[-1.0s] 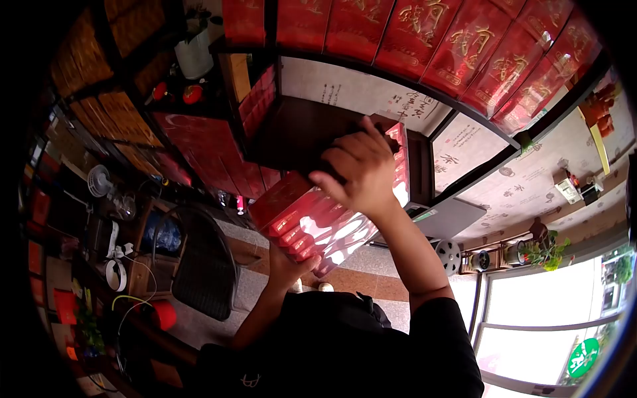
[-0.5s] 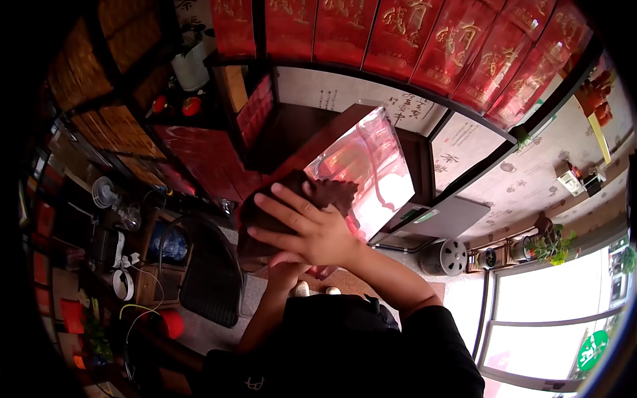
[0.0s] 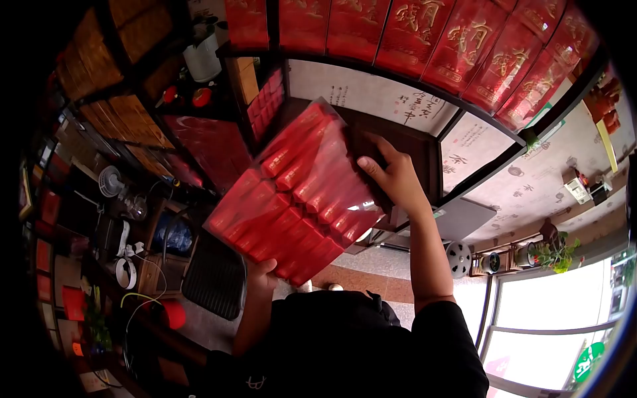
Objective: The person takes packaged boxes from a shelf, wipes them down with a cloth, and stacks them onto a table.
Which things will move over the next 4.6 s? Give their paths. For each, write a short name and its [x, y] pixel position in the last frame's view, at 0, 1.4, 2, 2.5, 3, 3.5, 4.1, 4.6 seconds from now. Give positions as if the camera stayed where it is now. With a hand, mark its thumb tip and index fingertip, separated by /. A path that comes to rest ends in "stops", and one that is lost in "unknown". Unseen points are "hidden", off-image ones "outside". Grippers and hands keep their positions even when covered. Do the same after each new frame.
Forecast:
clear plastic box of red packets: [296, 194] [309, 195] [274, 233] [257, 347] outside outside outside outside
dark brown cloth: [366, 164] [360, 207] [348, 281] [290, 310] [226, 383] outside outside outside
left hand: [273, 262]/[261, 226] [290, 263]/[303, 236] [281, 318]/[271, 285] outside/[236, 380] outside outside outside outside
right hand: [362, 158]/[369, 136] [363, 248]/[354, 222] [362, 255]/[332, 234] [291, 321]/[249, 284] [241, 396]/[229, 382] outside outside outside

